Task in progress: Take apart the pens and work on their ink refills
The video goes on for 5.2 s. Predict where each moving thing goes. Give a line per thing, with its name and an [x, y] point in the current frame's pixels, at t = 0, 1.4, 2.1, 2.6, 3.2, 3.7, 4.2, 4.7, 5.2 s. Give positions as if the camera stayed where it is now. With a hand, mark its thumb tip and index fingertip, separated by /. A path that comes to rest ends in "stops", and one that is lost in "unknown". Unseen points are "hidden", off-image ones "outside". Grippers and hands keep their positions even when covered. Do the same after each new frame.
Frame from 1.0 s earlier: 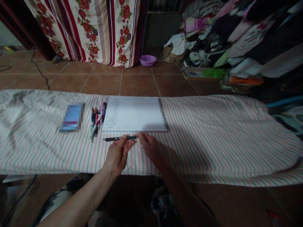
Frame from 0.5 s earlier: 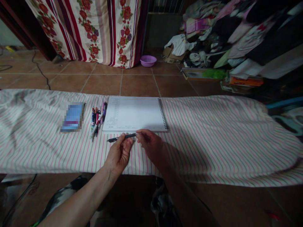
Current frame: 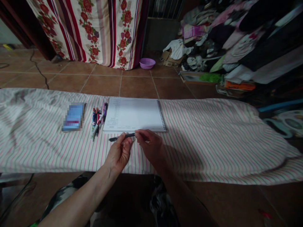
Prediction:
left hand: [124, 136]/[126, 135] [124, 136]/[126, 135] [126, 138]/[126, 136] [126, 137]/[127, 138] [128, 136]/[129, 142] [128, 136]/[129, 142] [127, 137]/[129, 141] [126, 135]/[128, 141] [124, 135]/[125, 139]
right hand: [136, 135]/[134, 135] [137, 135]/[137, 134] [137, 135]/[136, 138] [137, 137]/[136, 139] [136, 135]/[136, 148] [134, 134]/[134, 148] [136, 133]/[133, 143] [137, 133]/[131, 141] [136, 136]/[136, 137]

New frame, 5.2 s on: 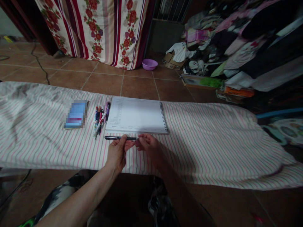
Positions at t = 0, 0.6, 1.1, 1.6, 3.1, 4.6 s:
left hand: [127, 135]/[128, 139] [125, 136]/[127, 137] [125, 135]/[127, 137] [124, 135]/[126, 137] [125, 136]/[128, 135] [129, 141]/[134, 148]

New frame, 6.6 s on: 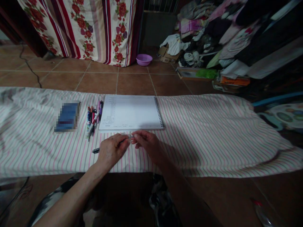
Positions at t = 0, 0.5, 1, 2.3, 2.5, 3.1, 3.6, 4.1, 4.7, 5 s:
right hand: [134, 135]/[132, 135] [133, 137]/[131, 134] [133, 140]/[132, 136] [133, 136]/[134, 148] [134, 134]/[130, 142] [133, 141]/[130, 139] [133, 140]/[132, 146] [133, 142]/[131, 137] [133, 143]/[130, 140] [134, 142]/[132, 140]

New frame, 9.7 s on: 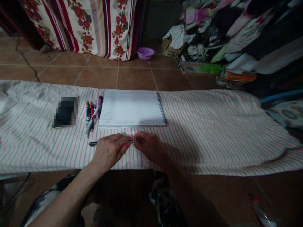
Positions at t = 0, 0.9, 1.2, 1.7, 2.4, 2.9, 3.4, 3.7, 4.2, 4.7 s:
left hand: [129, 144]/[131, 140] [128, 145]/[130, 143] [127, 144]/[129, 142] [126, 141]/[127, 141] [128, 143]/[128, 142] [126, 144]/[127, 144] [125, 141]/[126, 141] stops
right hand: [135, 141]/[133, 141] [133, 144]/[131, 144] [131, 143]/[130, 142] [131, 142]/[130, 137] [133, 141]/[131, 143] [131, 144]/[129, 146] [131, 142]/[130, 134] [132, 141]/[130, 139] [131, 141]/[129, 138] [131, 140]/[130, 137]

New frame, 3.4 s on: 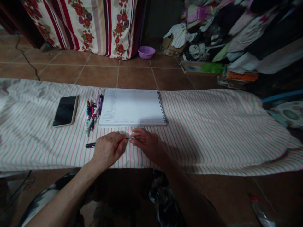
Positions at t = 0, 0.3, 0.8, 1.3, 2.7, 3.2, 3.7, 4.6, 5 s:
black pen: [107, 143] [108, 142] [108, 142] [108, 141] [103, 138] [102, 138] [104, 140] [106, 141] [106, 141]
left hand: [125, 140]/[126, 140] [125, 141]/[126, 140] [124, 140]/[126, 140] [124, 140]/[126, 138] [124, 138]/[125, 133] [123, 137]/[124, 133] [123, 137]/[124, 134] stops
right hand: [132, 141]/[130, 133] [133, 141]/[131, 139] [132, 140]/[130, 137] [132, 140]/[130, 136] [132, 136]/[131, 133] stops

